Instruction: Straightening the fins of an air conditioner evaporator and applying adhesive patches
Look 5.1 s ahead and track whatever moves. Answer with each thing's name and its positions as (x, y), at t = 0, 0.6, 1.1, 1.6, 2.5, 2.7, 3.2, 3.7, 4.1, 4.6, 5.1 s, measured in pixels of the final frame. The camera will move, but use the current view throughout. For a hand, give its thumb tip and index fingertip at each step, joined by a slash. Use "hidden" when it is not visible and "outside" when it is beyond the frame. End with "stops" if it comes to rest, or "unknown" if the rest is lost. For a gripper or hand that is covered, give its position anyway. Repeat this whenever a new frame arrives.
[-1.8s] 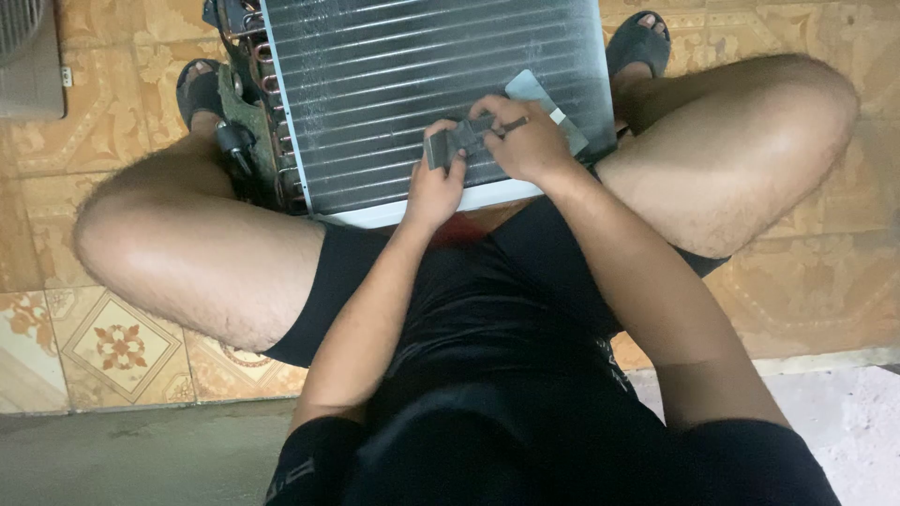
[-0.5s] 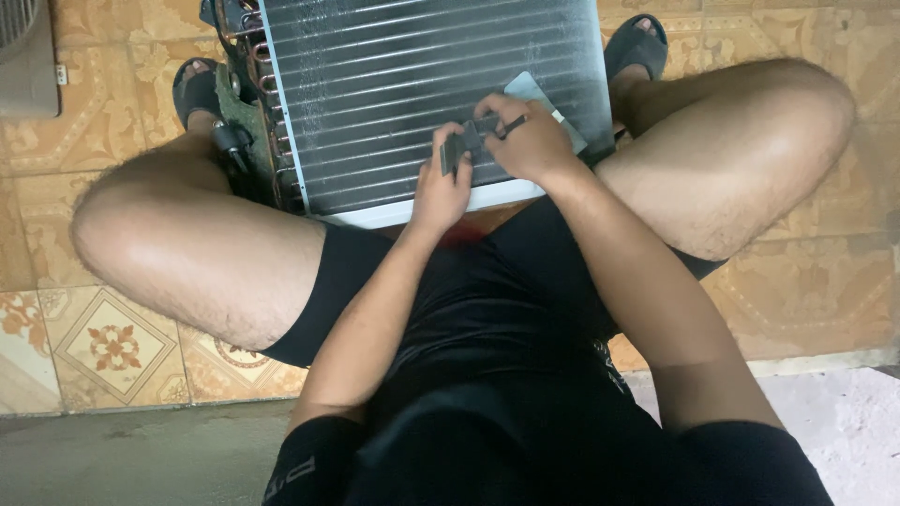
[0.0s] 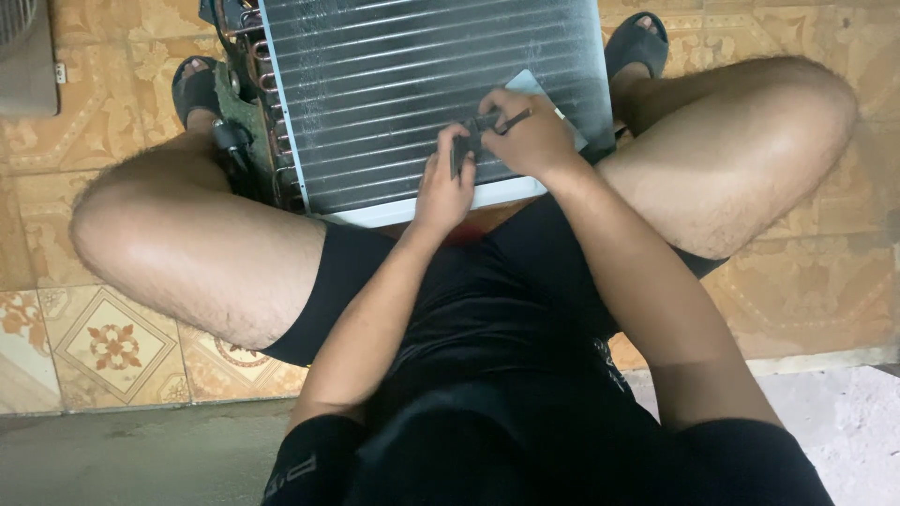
gray folded adhesive patch strip: (467, 143) (461, 146) (461, 150) (460, 152) (454, 144) (454, 148) (455, 151) (456, 156) (460, 157) (459, 159) (449, 145)
thin dark metal tool: (512, 121) (512, 122) (513, 127) (515, 125) (502, 125) (496, 136) (495, 136) hidden hidden hidden hidden
right hand: (493, 136)/(484, 112) (491, 137)/(488, 116) (494, 140)/(485, 122) (493, 142)/(485, 132) (482, 141)/(487, 132) (476, 150)/(484, 141) (475, 147)/(479, 141) (468, 156)/(472, 143) (471, 155)/(473, 155) (473, 148)/(462, 133) (470, 143)/(477, 122)

